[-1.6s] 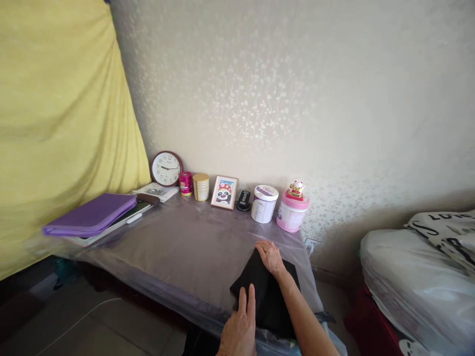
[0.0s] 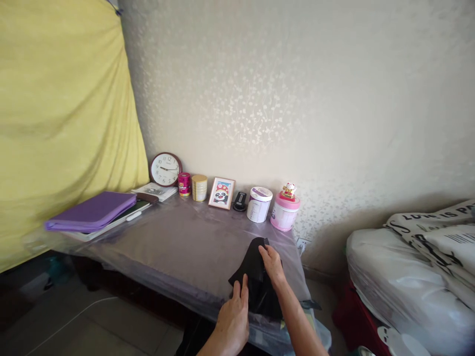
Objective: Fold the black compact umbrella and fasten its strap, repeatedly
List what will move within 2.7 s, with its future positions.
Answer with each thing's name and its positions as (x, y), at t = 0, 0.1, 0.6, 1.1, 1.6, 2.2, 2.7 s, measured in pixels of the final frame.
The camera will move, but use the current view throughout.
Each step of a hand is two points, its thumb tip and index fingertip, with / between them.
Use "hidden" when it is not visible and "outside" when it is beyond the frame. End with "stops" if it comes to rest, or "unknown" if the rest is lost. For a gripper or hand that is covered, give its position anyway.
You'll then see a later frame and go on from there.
left hand: (238, 319)/(245, 276) (238, 319)/(245, 278) (240, 312)/(242, 282) stops
right hand: (260, 246)/(258, 246) (257, 246)/(256, 244) (250, 250)/(246, 252) (249, 262)/(241, 265) (251, 248)/(245, 251) (283, 245)/(278, 248) (254, 260)/(248, 254)

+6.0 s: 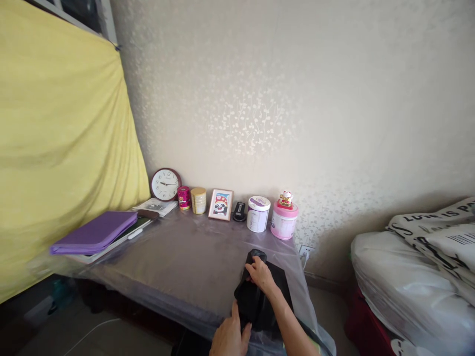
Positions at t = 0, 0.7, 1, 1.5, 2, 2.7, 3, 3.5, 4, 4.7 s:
left hand: (248, 323)/(236, 302) (237, 334)/(244, 294) (235, 328)/(245, 294) (234, 333)/(242, 293) (236, 336)/(242, 293) (235, 337)/(241, 293) (235, 338)/(242, 296) (236, 334)/(243, 292) (237, 333)/(238, 295) (238, 330)/(237, 294)
right hand: (248, 264)/(248, 261) (243, 273)/(237, 275) (244, 278)/(238, 282) (250, 251)/(246, 254) (290, 275)/(286, 277) (264, 267)/(264, 272) (249, 263)/(249, 265) (242, 265)/(240, 273) (241, 283)/(235, 286) (259, 249)/(256, 249)

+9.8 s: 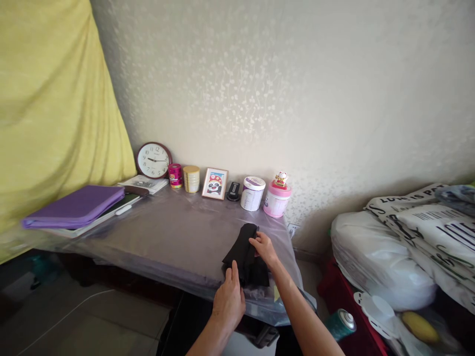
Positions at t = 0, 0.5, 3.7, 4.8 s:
black compact umbrella: (244, 256) (243, 257) (267, 263) (275, 268)
left hand: (236, 288)/(235, 262) (236, 289)/(234, 257) (263, 323)/(252, 296) (272, 327)/(257, 286)
right hand: (251, 239)/(253, 233) (241, 239)/(242, 233) (272, 252)/(278, 245) (278, 258)/(276, 253)

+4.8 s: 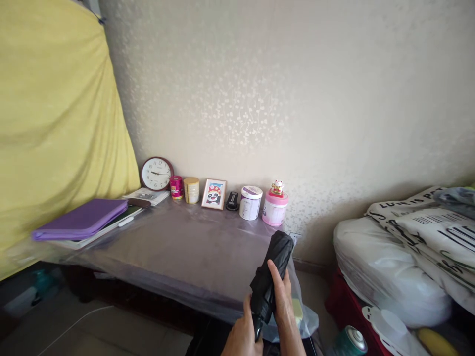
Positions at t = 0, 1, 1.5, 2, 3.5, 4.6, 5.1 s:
black compact umbrella: (269, 277) (264, 285) (265, 284) (266, 283) (248, 270) (248, 269) (245, 272)
left hand: (266, 340)/(252, 297) (266, 342)/(256, 300) (261, 339)/(253, 294) (250, 337)/(245, 289) (241, 300)/(242, 268) (237, 302)/(245, 275) (225, 312)/(229, 272)
right hand: (271, 266)/(272, 261) (264, 267)/(265, 264) (264, 269)/(265, 266) (262, 268)/(265, 265) (255, 267)/(253, 267) (245, 263)/(244, 264) (266, 262)/(266, 261)

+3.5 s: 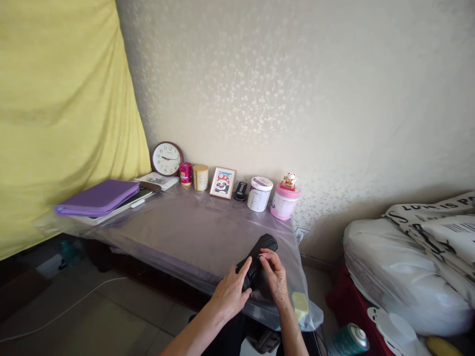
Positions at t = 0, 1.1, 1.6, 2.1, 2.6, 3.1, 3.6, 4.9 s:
black compact umbrella: (256, 261) (256, 261) (253, 263) (254, 258) (254, 259) (255, 259) (248, 257) (277, 251)
left hand: (247, 289)/(249, 258) (244, 291)/(253, 266) (232, 298)/(237, 261) (235, 290)/(242, 258) (233, 293)/(241, 259) (232, 290)/(241, 257) (235, 273)/(229, 254) (246, 271)/(244, 267)
right hand: (263, 259)/(261, 259) (253, 254)/(252, 255) (275, 256)/(274, 254) (264, 246)/(262, 243) (256, 252)/(246, 245) (286, 265)/(284, 262) (283, 266)/(281, 264) unknown

